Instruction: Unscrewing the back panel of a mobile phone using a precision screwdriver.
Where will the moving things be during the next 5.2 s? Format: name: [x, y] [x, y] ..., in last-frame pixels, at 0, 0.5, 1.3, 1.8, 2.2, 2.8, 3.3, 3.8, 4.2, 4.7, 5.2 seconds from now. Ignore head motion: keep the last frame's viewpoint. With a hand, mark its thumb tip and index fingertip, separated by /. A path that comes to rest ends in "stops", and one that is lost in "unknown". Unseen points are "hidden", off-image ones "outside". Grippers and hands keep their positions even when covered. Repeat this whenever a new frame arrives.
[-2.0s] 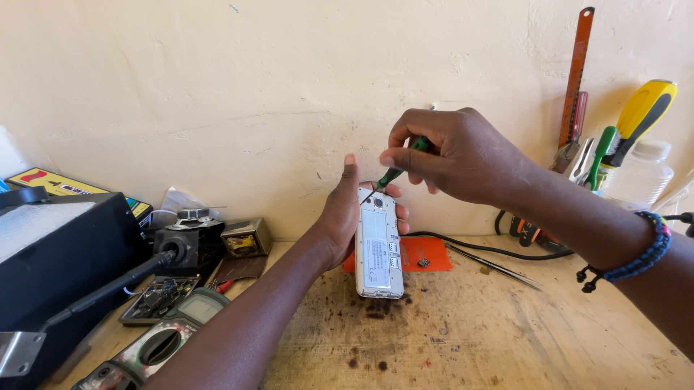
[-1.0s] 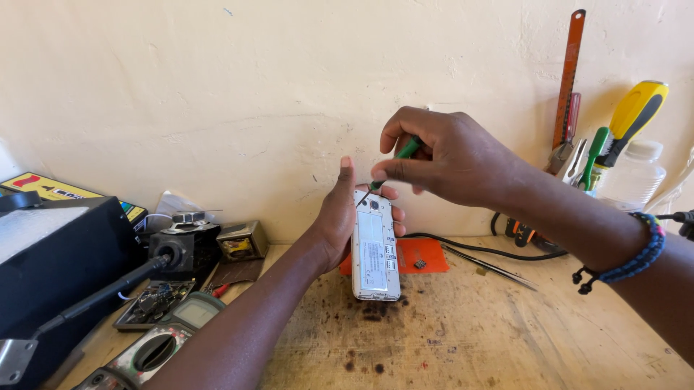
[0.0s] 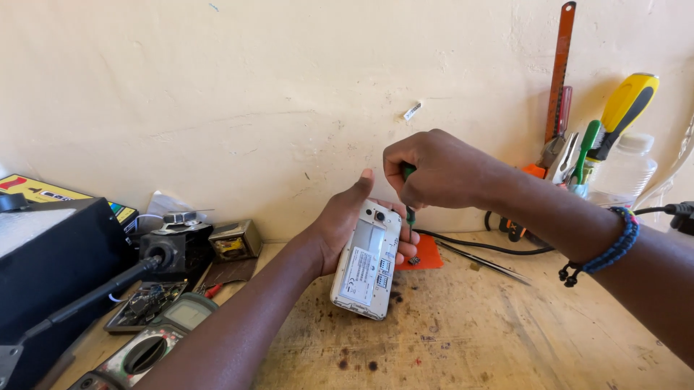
white mobile phone: [368, 259] [372, 265] [366, 239] [366, 238] [365, 239] [364, 240] [364, 241] [364, 241] [366, 240] [366, 241] [367, 252]
green precision screwdriver: [410, 206] [412, 210] [370, 192] [367, 193] [363, 195] [366, 191] [357, 201] [361, 194] [366, 192] [368, 191] [406, 201]
left hand: [368, 168]/[412, 213] [375, 175]/[420, 225] [331, 155]/[386, 182] [331, 153]/[389, 177] [334, 162]/[374, 177] [330, 156]/[372, 172] [332, 152]/[385, 191] [334, 151]/[384, 190] [332, 153]/[388, 193] [332, 152]/[386, 196] [350, 161]/[402, 205]
right hand: [417, 202]/[402, 199] [420, 202]/[401, 200] [382, 194]/[362, 189] [377, 192]/[361, 190] [356, 200]/[350, 204] [342, 210]/[339, 181] [356, 196]/[340, 190] [358, 216]/[344, 183] [353, 195]/[360, 189] [382, 185]/[369, 194] [410, 204]/[398, 211]

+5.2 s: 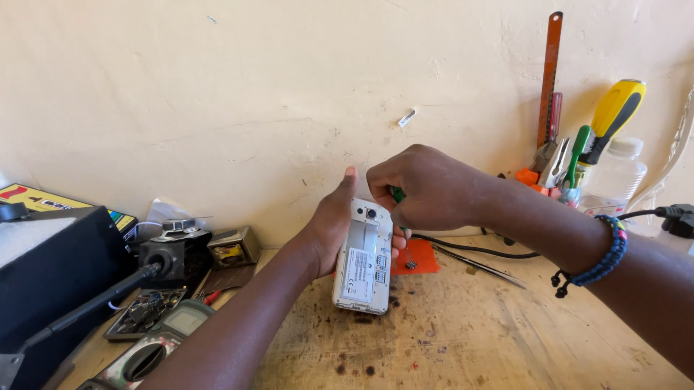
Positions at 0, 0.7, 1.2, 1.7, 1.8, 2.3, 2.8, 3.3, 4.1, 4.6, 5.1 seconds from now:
white mobile phone: [364, 257] [369, 266] [360, 251] [360, 247] [359, 247] [359, 247] [356, 240] [351, 235] stops
green precision screwdriver: [401, 206] [406, 220] [411, 215] hidden hidden hidden [429, 211] [387, 191] [386, 196] [374, 209] [382, 202]
left hand: [346, 167]/[398, 209] [364, 178]/[410, 225] [345, 166]/[392, 204] [337, 164]/[383, 196] [337, 164]/[384, 196] [336, 165]/[381, 197] [326, 157]/[376, 182] [333, 176]/[359, 178] [328, 175]/[352, 175] stops
right hand: [405, 209]/[393, 215] [411, 206]/[393, 210] [412, 198]/[396, 203] [409, 247]/[420, 252] [413, 250]/[420, 254] [413, 253]/[417, 259] [398, 187]/[398, 206] [380, 187]/[375, 187] [388, 197]/[369, 198] [379, 203]/[364, 215] [386, 198]/[361, 210]

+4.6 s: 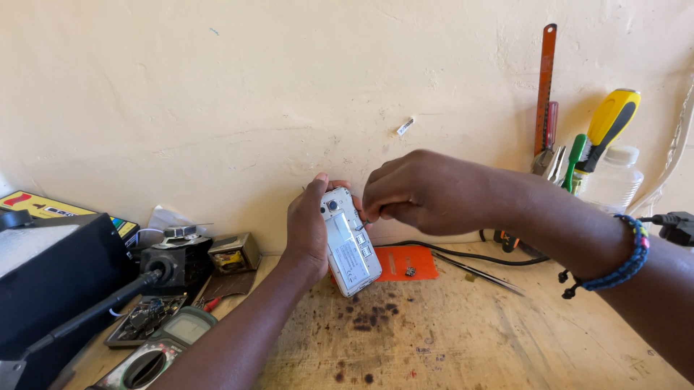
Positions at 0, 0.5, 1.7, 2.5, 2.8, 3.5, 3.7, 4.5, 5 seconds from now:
white mobile phone: [349, 242] [349, 241] [351, 242] [351, 242] [349, 242] [351, 242] [351, 243] [353, 268] [360, 276]
green precision screwdriver: [373, 216] [380, 209] [376, 209] [375, 205] [377, 205] [376, 204] [376, 206] [398, 221] [403, 222]
left hand: [327, 178]/[351, 184] [328, 178]/[353, 183] [325, 175]/[353, 184] [326, 174]/[355, 184] [325, 172]/[356, 183] [327, 173]/[356, 183] [328, 173]/[358, 184] [358, 174]/[397, 225] [373, 187]/[405, 232]
right hand: [378, 210]/[363, 221] [384, 205]/[360, 216] [378, 199]/[358, 204] [385, 203]/[361, 208] [390, 200]/[371, 206] [390, 198]/[375, 205] [387, 198]/[370, 206] [406, 213]/[390, 219] [412, 209]/[393, 214]

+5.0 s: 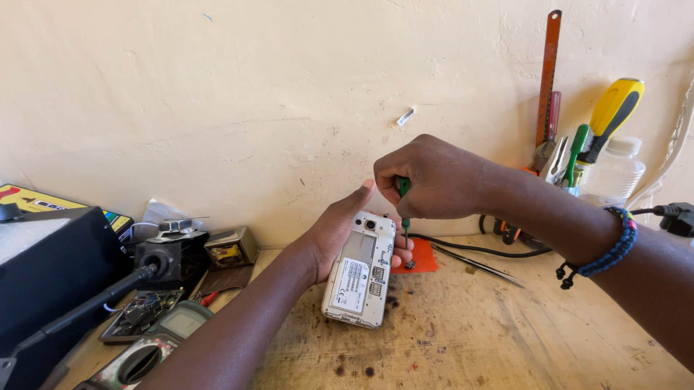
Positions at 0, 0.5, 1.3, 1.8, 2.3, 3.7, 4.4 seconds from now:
white mobile phone: [360, 270] [360, 267] [359, 246] [366, 246] [344, 226] [333, 215] [345, 248]
green precision screwdriver: [404, 214] [406, 208] [357, 223] [360, 228] [354, 212] [353, 206] [402, 201]
left hand: [373, 179]/[405, 225] [366, 175]/[400, 214] [339, 171]/[355, 173] [339, 185]/[353, 188] [315, 177]/[334, 170] [297, 166]/[318, 157] [345, 169]/[371, 189]
right hand: [413, 202]/[394, 206] [415, 195]/[396, 199] [367, 221]/[353, 228] [343, 216]/[347, 211] [357, 220]/[340, 213] [351, 193]/[354, 191] [409, 195]/[398, 195]

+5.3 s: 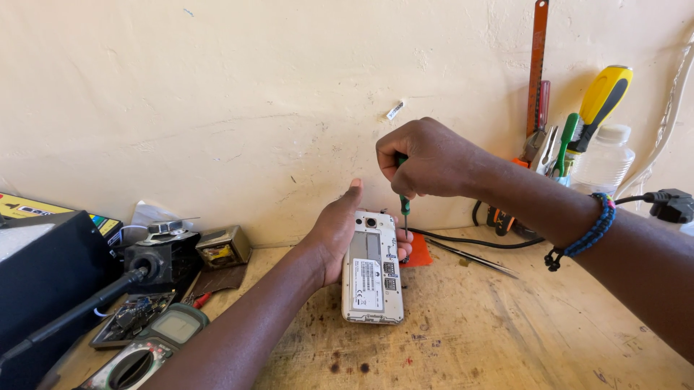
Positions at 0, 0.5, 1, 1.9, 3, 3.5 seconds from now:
white mobile phone: [373, 268] [350, 235] [331, 210] [350, 193] [349, 240] [345, 241]
green precision screwdriver: [403, 195] [389, 185] [398, 187] [461, 206] [409, 169] [379, 197]
left hand: [360, 183]/[403, 221] [330, 156]/[356, 176] [303, 145]/[323, 148] [307, 132]/[326, 140] [353, 232]/[355, 218] [350, 246]/[352, 227]
right hand: [409, 188]/[393, 188] [387, 176]/[387, 145] [409, 179]/[395, 166] [367, 240]/[377, 177] [396, 170]/[385, 149] [371, 200]/[382, 180]

